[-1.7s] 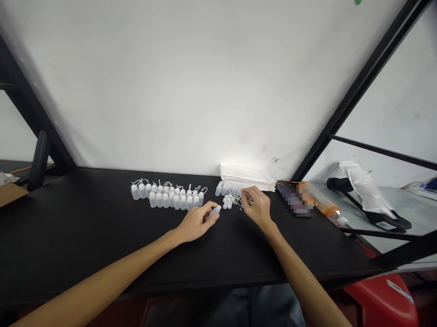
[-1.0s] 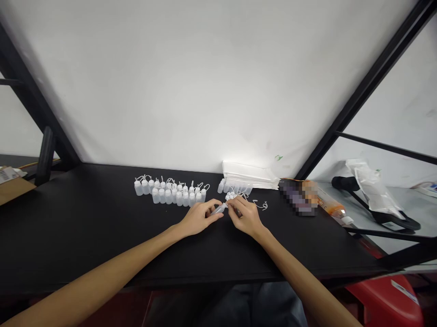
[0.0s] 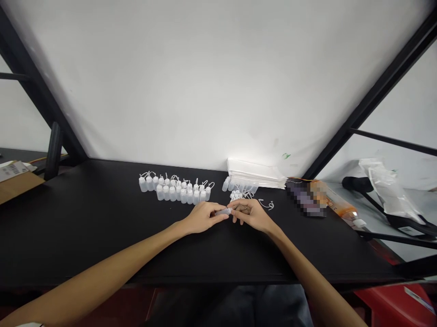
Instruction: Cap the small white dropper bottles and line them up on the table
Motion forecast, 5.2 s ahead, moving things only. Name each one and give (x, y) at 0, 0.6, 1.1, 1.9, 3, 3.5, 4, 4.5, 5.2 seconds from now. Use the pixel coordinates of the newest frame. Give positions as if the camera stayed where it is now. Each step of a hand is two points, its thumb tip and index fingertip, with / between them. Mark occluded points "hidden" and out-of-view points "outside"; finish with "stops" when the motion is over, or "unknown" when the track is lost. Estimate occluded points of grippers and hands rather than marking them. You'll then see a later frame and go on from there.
left hand: (228, 215)/(229, 217) (228, 218)/(230, 214) (226, 212)/(229, 210) (226, 213)/(231, 206) (224, 211)/(228, 209) (223, 214)/(229, 210) (227, 211)/(227, 214) stops

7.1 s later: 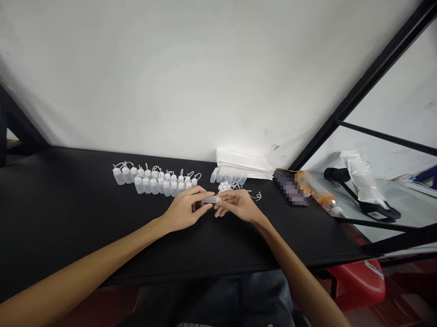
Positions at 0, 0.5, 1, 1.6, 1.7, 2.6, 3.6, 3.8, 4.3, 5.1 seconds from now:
white dropper nozzle cap: hidden hidden hidden hidden hidden hidden (225, 193) (227, 191) (217, 202) (217, 202)
thin white tether with tip cover: (219, 201) (217, 203) (216, 204) (216, 204) (216, 203) (216, 208) (210, 206) (213, 204) hidden hidden
left hand: (210, 202)/(215, 195) (211, 203)/(217, 198) (210, 206)/(215, 200) (211, 204)/(216, 198) (211, 203)/(215, 200) (216, 200)/(217, 203) (208, 207)/(204, 213) (211, 208)/(209, 209) (214, 210)/(207, 209) (213, 209)/(207, 212)
right hand: (217, 204)/(212, 200) (216, 204)/(211, 201) (216, 203)/(213, 202) (218, 201)/(214, 200) (218, 200)/(214, 200) (215, 203)/(220, 212) (227, 190)/(226, 192) (226, 190)/(227, 192) (221, 198)/(221, 200) (219, 199)/(216, 199)

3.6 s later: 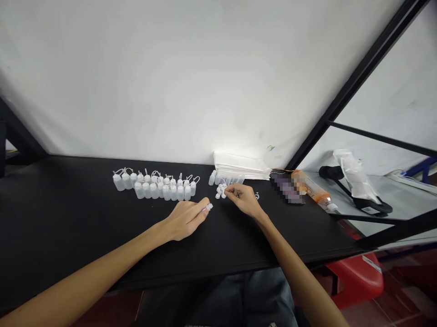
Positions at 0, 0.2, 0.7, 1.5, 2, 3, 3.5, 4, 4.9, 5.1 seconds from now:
white dropper nozzle cap: (224, 194) (225, 192) (216, 203) stops
right hand: (226, 192)/(225, 194) (224, 192)/(225, 193) (220, 200)/(220, 201) (218, 201)/(215, 201) (215, 203)/(220, 211) (215, 202)/(218, 209) (215, 201)/(221, 213) (215, 204)/(225, 215) (215, 208)/(218, 208) (216, 207)/(220, 210)

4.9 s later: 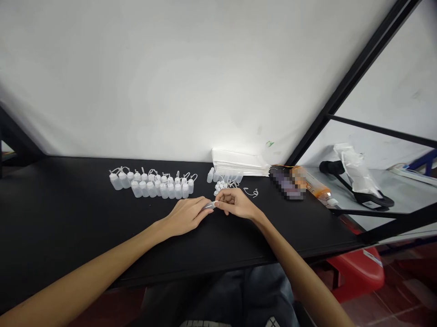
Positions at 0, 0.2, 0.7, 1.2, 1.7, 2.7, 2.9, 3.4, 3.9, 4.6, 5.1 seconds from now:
small translucent dropper bottle: (209, 206) (209, 206) (209, 206) (209, 208) (208, 207) (207, 207) (207, 207) (205, 197) (207, 196) (200, 199) (200, 201)
white dropper nozzle cap: (215, 204) (216, 204) (215, 205) (214, 206) (214, 205) (214, 205) (214, 205) (210, 192) (211, 192) (205, 197) (206, 200)
left hand: (213, 208)/(208, 210) (212, 208)/(208, 210) (212, 209)/(208, 210) (212, 210)/(209, 210) (212, 209)/(210, 208) (211, 209)/(208, 211) (211, 209)/(207, 209) (209, 198)/(211, 192) (209, 198)/(213, 186) (209, 197)/(207, 203) (210, 201)/(208, 206)
right hand: (213, 205)/(217, 206) (214, 204)/(218, 207) (213, 200)/(220, 212) (213, 205)/(217, 210) (214, 206)/(215, 207) (214, 207)/(215, 207) (213, 206)/(214, 208) (216, 198)/(215, 199) (220, 191)/(216, 187) (221, 194)/(217, 193) (218, 197)/(214, 196)

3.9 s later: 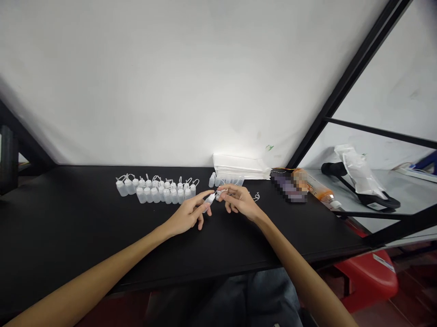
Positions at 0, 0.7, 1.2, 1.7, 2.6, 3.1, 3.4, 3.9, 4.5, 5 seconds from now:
small translucent dropper bottle: (208, 201) (201, 203) (202, 206) (201, 207) (203, 210) stops
white dropper nozzle cap: (212, 196) (207, 201) (208, 204) (207, 205) (209, 207) stops
thin white tether with tip cover: (221, 193) (214, 200) (214, 205) (214, 206) (215, 210) stops
left hand: (211, 203)/(214, 191) (210, 202)/(209, 207) (211, 205)/(210, 211) (212, 206)/(210, 212) (211, 209)/(210, 214) (212, 213)/(211, 214) (212, 213)/(210, 217) (211, 212)/(209, 218) (212, 212)/(210, 216) (209, 208)/(215, 209)
right hand: (221, 195)/(217, 191) (221, 199)/(219, 198) (219, 202)/(215, 200) (217, 203)/(215, 202) (218, 207)/(214, 205) (217, 210)/(212, 206) (216, 211)/(211, 207) (214, 210)/(210, 206) (215, 209)/(212, 205) (215, 208)/(218, 210)

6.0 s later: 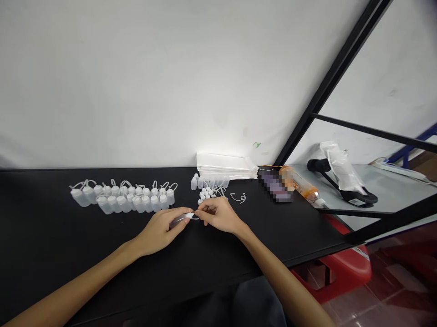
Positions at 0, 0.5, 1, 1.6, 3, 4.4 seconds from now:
small translucent dropper bottle: (180, 219) (180, 218) (179, 219) (180, 223) (80, 215) (97, 206)
white dropper nozzle cap: (189, 215) (189, 215) (187, 215) (189, 216) (74, 211) (95, 199)
thin white tether with tip cover: (195, 218) (194, 219) (193, 219) (194, 213) (82, 202) (99, 193)
left hand: (189, 217)/(194, 213) (189, 218)/(195, 215) (188, 217)/(194, 215) (187, 222)/(194, 213) (87, 214)/(83, 207) (96, 222)/(87, 223)
right hand: (195, 213)/(197, 218) (195, 214)/(197, 218) (196, 213)/(195, 219) (198, 209)/(196, 214) (205, 206)/(196, 204) (199, 215)/(197, 215)

